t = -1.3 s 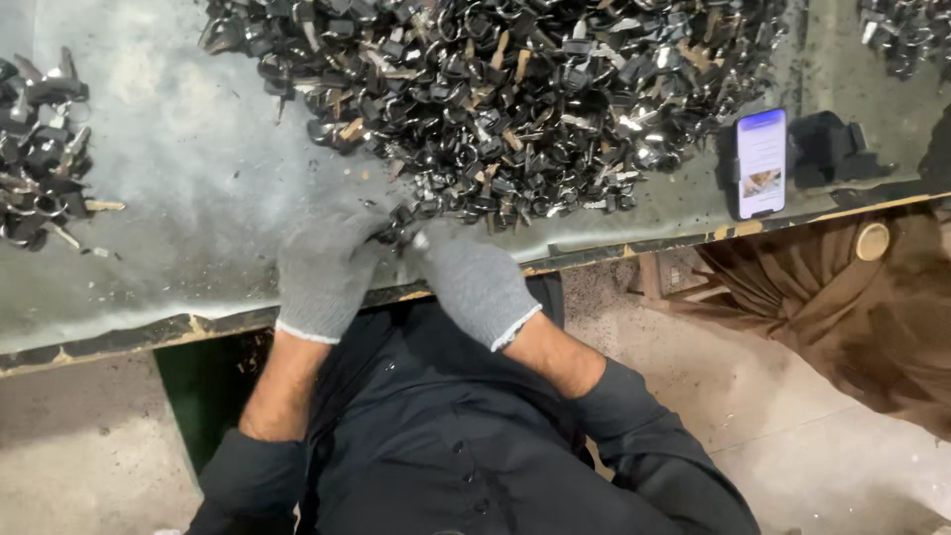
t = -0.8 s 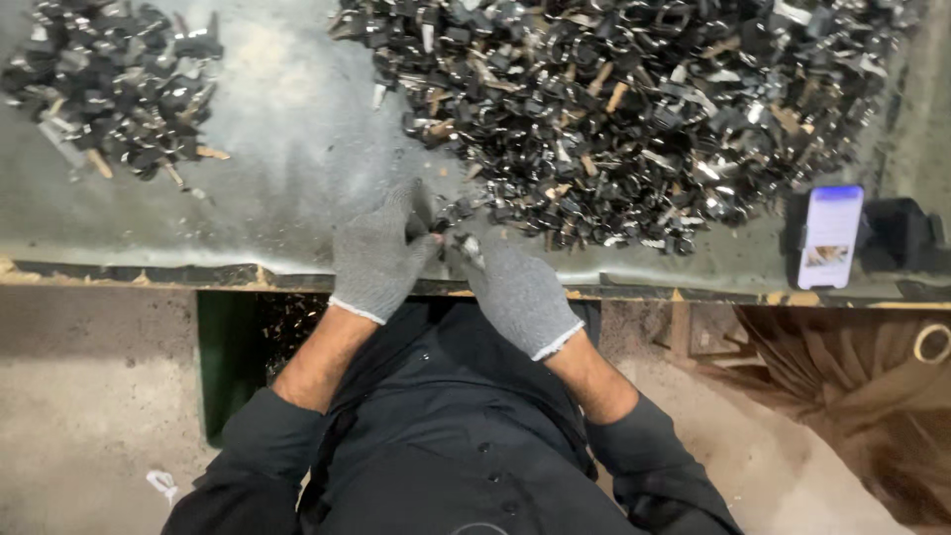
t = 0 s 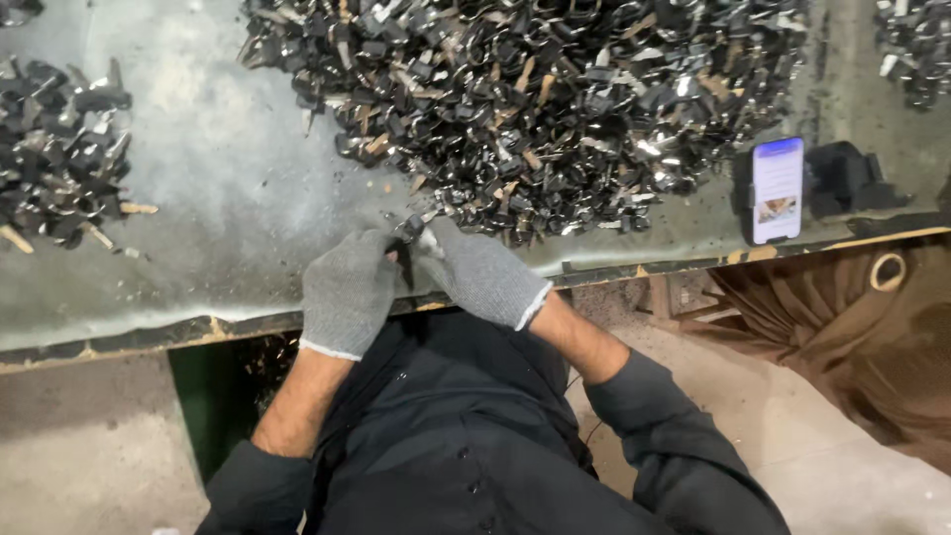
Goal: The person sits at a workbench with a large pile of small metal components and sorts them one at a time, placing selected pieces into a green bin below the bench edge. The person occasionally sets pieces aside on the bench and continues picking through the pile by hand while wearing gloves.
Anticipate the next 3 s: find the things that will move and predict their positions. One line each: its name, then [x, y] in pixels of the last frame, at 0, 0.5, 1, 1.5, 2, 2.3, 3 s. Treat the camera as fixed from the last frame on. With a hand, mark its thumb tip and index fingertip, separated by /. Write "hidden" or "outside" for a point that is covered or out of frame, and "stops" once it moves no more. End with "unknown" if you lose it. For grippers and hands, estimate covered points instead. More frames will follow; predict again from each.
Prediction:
black-headed keys on a ring: [407, 230] [407, 233] [407, 237] [415, 245] [413, 239] [410, 242] [95, 262]
left hand: [391, 254]/[390, 243] [393, 257]/[390, 248] [393, 259]/[405, 233] [401, 260]/[391, 253] [389, 267]/[404, 242] [395, 267]/[395, 256] [431, 268]/[441, 234]
right hand: [420, 263]/[434, 240] [433, 252]/[439, 239] [437, 265]/[442, 222] [440, 271]/[449, 255] [431, 273]/[433, 263] [440, 260]/[449, 253] [422, 277]/[429, 251]

